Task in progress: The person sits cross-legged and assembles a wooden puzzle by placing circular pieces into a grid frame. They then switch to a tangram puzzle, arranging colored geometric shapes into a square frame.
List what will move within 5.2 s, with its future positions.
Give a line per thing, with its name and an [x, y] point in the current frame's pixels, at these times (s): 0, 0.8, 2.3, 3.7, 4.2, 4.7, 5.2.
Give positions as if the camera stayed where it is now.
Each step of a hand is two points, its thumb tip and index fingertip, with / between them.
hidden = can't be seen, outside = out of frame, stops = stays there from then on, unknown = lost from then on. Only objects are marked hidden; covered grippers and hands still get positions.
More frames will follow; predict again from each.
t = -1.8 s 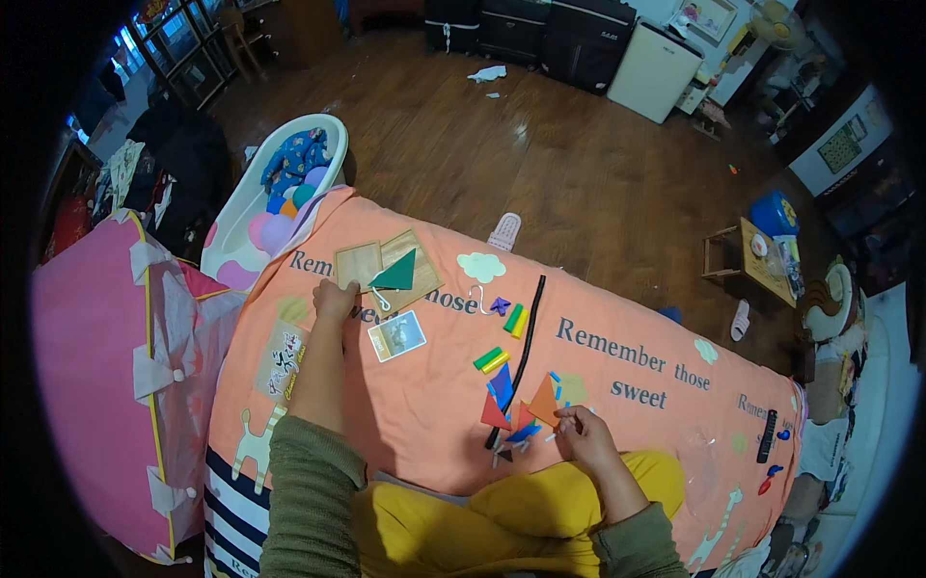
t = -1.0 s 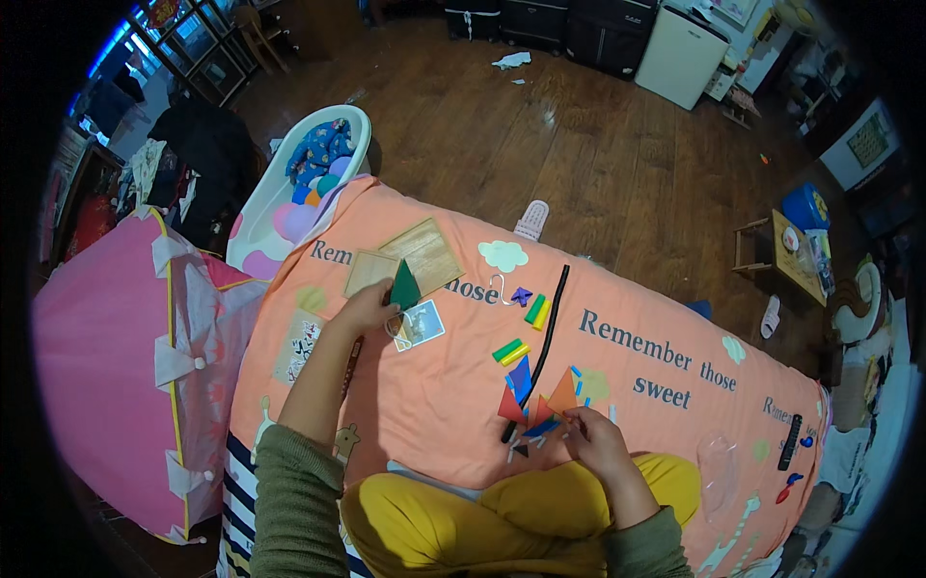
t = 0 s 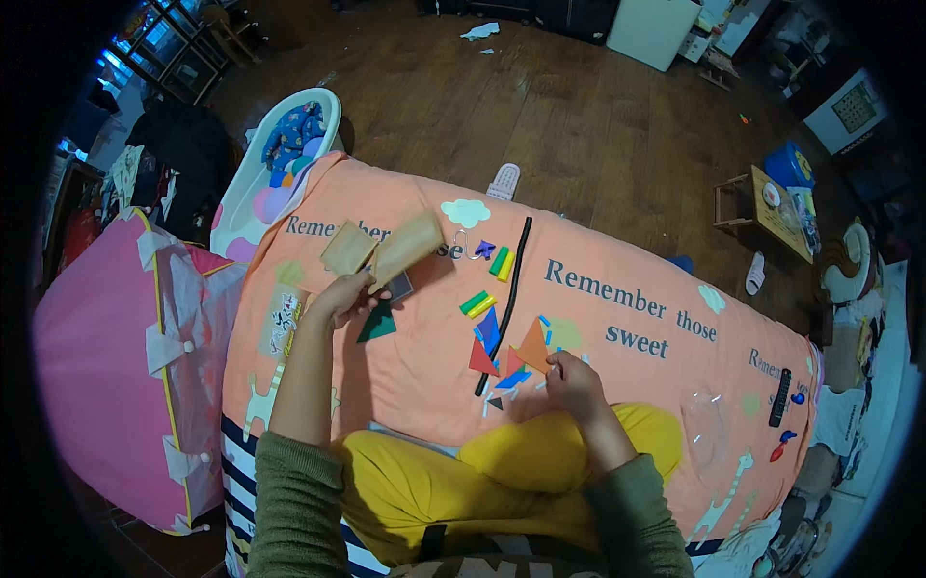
large square wooden tray: [407, 249] [434, 405] [558, 392] [541, 421] [545, 417] [543, 421] [543, 427]
large green triangle: [379, 324] [379, 324] [379, 324] [564, 443] [510, 448] [512, 440] [506, 446]
large orange triangle: [534, 348] [543, 332] [574, 377] [565, 379] [579, 391] [577, 394] [576, 399]
left hand: [372, 278]/[381, 283] [406, 431]/[406, 403] [519, 442]/[519, 414] [504, 442]/[510, 411] [501, 442]/[510, 405] stops
right hand: [549, 370]/[550, 359] [551, 349]/[558, 354] [413, 351]/[406, 329] [570, 440]/[576, 428] [522, 458]/[533, 420] [523, 459]/[518, 430] [520, 458]/[514, 440]

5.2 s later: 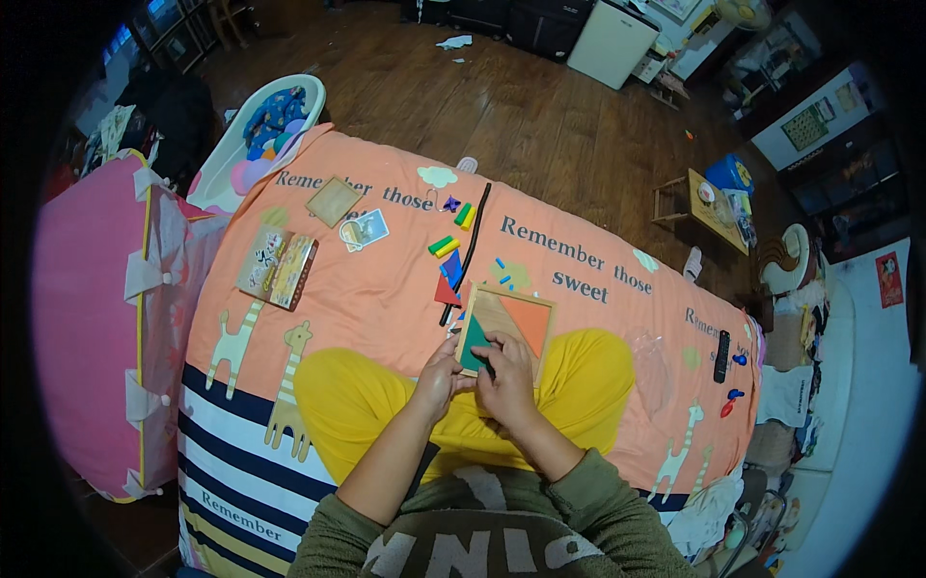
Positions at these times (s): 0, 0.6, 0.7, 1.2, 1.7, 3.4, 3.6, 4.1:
large square wooden tray: [505, 332] [496, 344] [499, 346] [488, 338] [373, 283] [361, 274] [340, 268] [329, 272]
large green triangle: [475, 345] [479, 364] [483, 366] [467, 360] [364, 310] [353, 302] [341, 296] [333, 295]
large orange triangle: [531, 319] [518, 323] [519, 323] [511, 313] [378, 252] [366, 240] [339, 233] [323, 240]
larger red triangle: [446, 293] [446, 293] [446, 293] [446, 293] hidden [373, 285] [350, 276] [337, 280]
left hand: [460, 364]/[471, 332] [474, 354]/[472, 338] [475, 356]/[473, 339] [462, 350]/[458, 335] [351, 309]/[349, 299] [352, 304]/[349, 291] [323, 299]/[315, 287] [316, 302]/[311, 295]
right hand: [485, 370]/[480, 349] [516, 338]/[537, 302] [510, 332]/[536, 293] [519, 316]/[540, 288] [444, 306]/[441, 289] [514, 276]/[509, 268] [511, 296]/[508, 290] [448, 293]/[446, 268]

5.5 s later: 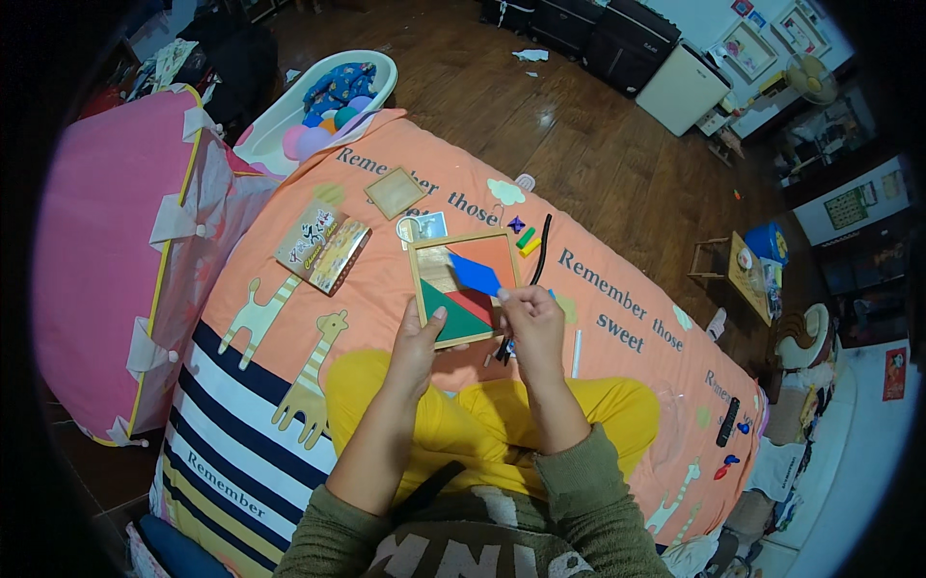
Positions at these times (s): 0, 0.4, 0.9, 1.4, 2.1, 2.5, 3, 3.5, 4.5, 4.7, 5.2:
large square wooden tray: [466, 286] [472, 290] [477, 295] [492, 303] [431, 272] [440, 275] [448, 278] [395, 258] [422, 310] stops
large green triangle: [449, 316] [453, 321] [453, 321] [463, 324] [419, 302] [428, 305] [437, 309] [376, 285] [403, 322] stops
large orange triangle: [491, 254] [495, 257] [502, 264] [514, 268] [442, 239] [452, 243] [463, 246] [417, 230] [442, 297] stops
larger red triangle: [473, 303] [469, 303] [471, 306] [476, 310] [439, 281] [449, 285] [457, 288] [401, 270] [423, 322] stops
large blue parallelogram: [475, 275] [454, 277] [460, 280] [472, 276] [403, 255] [413, 258] [424, 260] [374, 236] [413, 292] stops
smaller orange triangle: [528, 320] [528, 320] [528, 320] [528, 320] [528, 320] [531, 328] [534, 335] [530, 327] [546, 328] [535, 327] [534, 329]
left hand: [441, 306]/[441, 293] [448, 309]/[447, 295] [451, 311]/[451, 297] [463, 318]/[464, 301] [408, 296]/[407, 283] [413, 297]/[412, 284] [422, 298]/[421, 286] [369, 277]/[370, 261] [377, 313]/[376, 306] [379, 271]/[380, 275] [387, 206]/[393, 213]
right hand: [505, 290]/[506, 299] [490, 282]/[484, 282] [486, 305]/[501, 298] [485, 293]/[501, 288] [594, 320]/[596, 312] [525, 342]/[528, 324] [539, 339]/[541, 343] [548, 324]/[541, 327] [553, 335]/[552, 321] [554, 331]/[554, 325] [528, 345]/[545, 340]

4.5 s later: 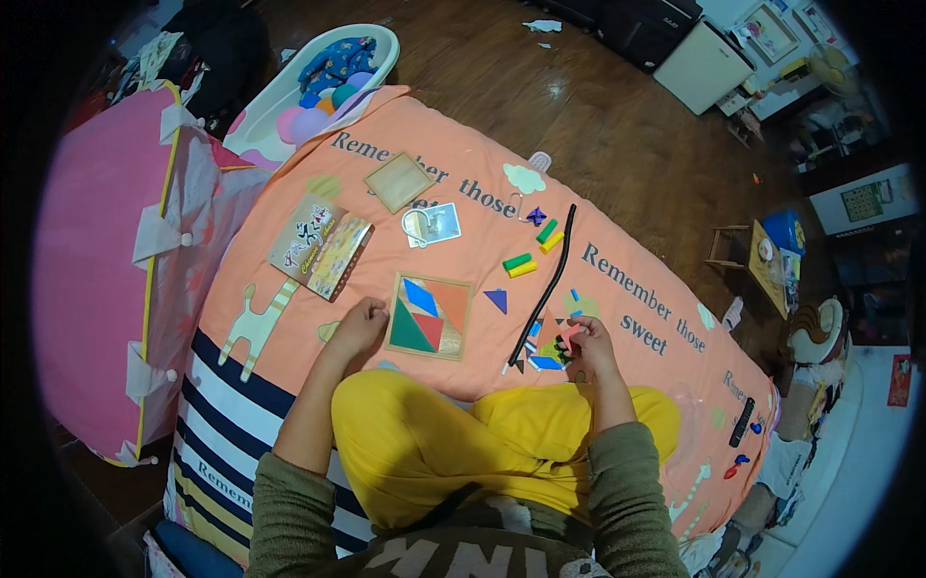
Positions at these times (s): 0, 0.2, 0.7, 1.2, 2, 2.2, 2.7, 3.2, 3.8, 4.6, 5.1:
small square wooden tray: [399, 182] [399, 182] [409, 177] [533, 289] [577, 441] [578, 438] [572, 434] [577, 432] stops
smaller orange triangle: [567, 332] [555, 331] [553, 334] [588, 317] [589, 413] [593, 414] [585, 397] stops
small red triangle: hidden hidden hidden hidden hidden hidden [602, 422] [565, 422] [547, 436] [561, 427] [569, 422]
left hand: [383, 314]/[382, 305] [383, 269]/[384, 273] [389, 194]/[397, 201] [479, 281]/[481, 273] [528, 413]/[531, 397] [529, 413]/[532, 399] [533, 411]/[537, 397] [538, 412]/[544, 396] [535, 407]/[541, 390] stops
right hand: [573, 336]/[572, 319] [574, 331]/[574, 324] [546, 346]/[565, 340] [593, 330]/[592, 333] [575, 422]/[585, 409] [587, 417]/[591, 400] [603, 432]/[599, 395] [559, 432]/[568, 409] [563, 446]/[568, 435] [567, 433]/[572, 422] [582, 435]/[587, 417]

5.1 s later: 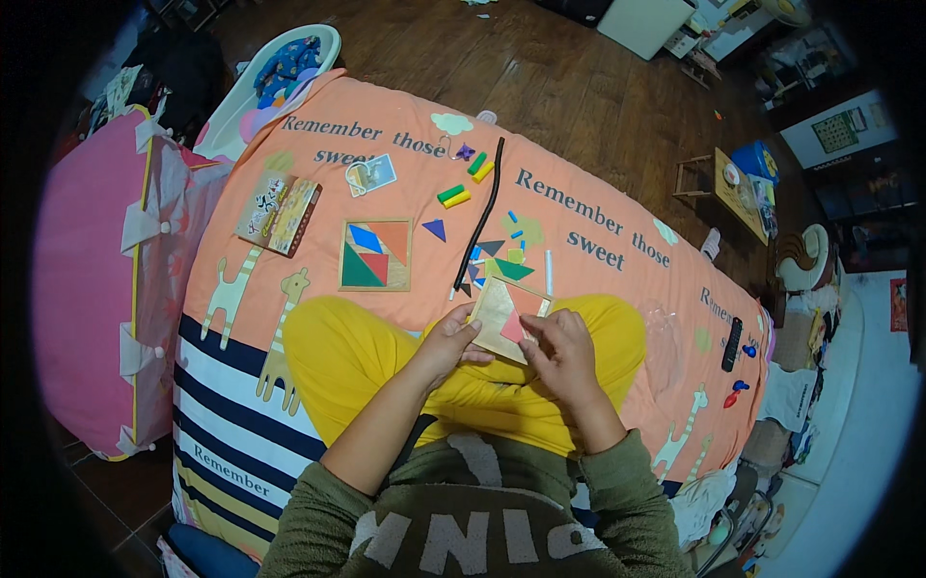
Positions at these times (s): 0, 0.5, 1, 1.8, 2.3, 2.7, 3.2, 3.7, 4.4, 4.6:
smaller green triangle: [512, 270] [512, 270] [512, 270] [532, 283] [479, 322] [476, 318] [484, 333] stops
larger yellow square tile: [515, 256] [515, 256] [515, 256] [515, 256] [515, 256] [515, 256] [515, 256] [515, 256] [517, 242] [505, 287]
left hand: [480, 321]/[487, 308] [483, 325]/[489, 309] [472, 331]/[477, 315] [474, 329]/[483, 312] [470, 329]/[481, 310] [474, 327]/[483, 311] [478, 337]/[483, 320] [483, 344]/[487, 327] [479, 341]/[486, 325] [480, 337]/[488, 317]
right hand: [529, 341]/[529, 320] [526, 344]/[519, 323] [527, 268]/[526, 256] [535, 283]/[537, 277] [486, 328]/[489, 316] [498, 323]/[497, 321] [503, 220]/[497, 212] [540, 252]/[541, 245] [525, 245]/[525, 241] [514, 287]/[520, 273]

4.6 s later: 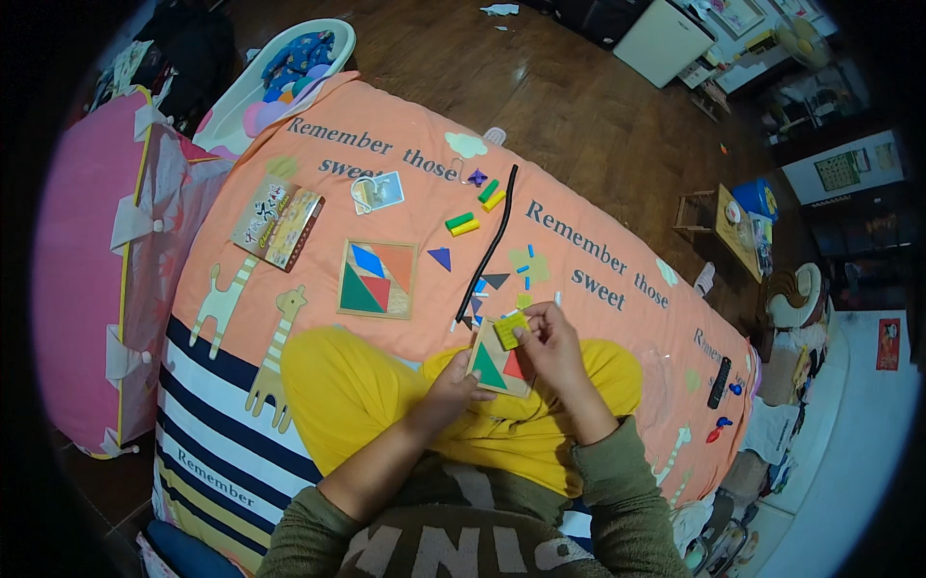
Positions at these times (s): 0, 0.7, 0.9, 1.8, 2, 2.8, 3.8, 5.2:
small square wooden tray: [502, 361] [502, 369] [521, 349] [511, 371] [512, 368] [508, 360] [522, 364] [516, 361]
smaller orange triangle: hidden hidden hidden [530, 359] [532, 356] hidden [536, 349] [528, 340]
larger yellow square tile: [511, 329] [452, 293] [403, 296] [391, 296] stops
small yellow square tile: hidden hidden hidden [523, 303] [528, 294] [500, 343] [513, 347] [509, 342]
purple triangle: [441, 257] [441, 257] [441, 257] [441, 257] [441, 257] [441, 257] [484, 248] [534, 351]
right hand: [519, 327]/[526, 313] [460, 291]/[459, 274] [419, 288]/[415, 283] [519, 314]/[528, 305] [520, 302]/[532, 299] [516, 334]/[520, 332] [484, 253]/[485, 261] [546, 350]/[544, 348]

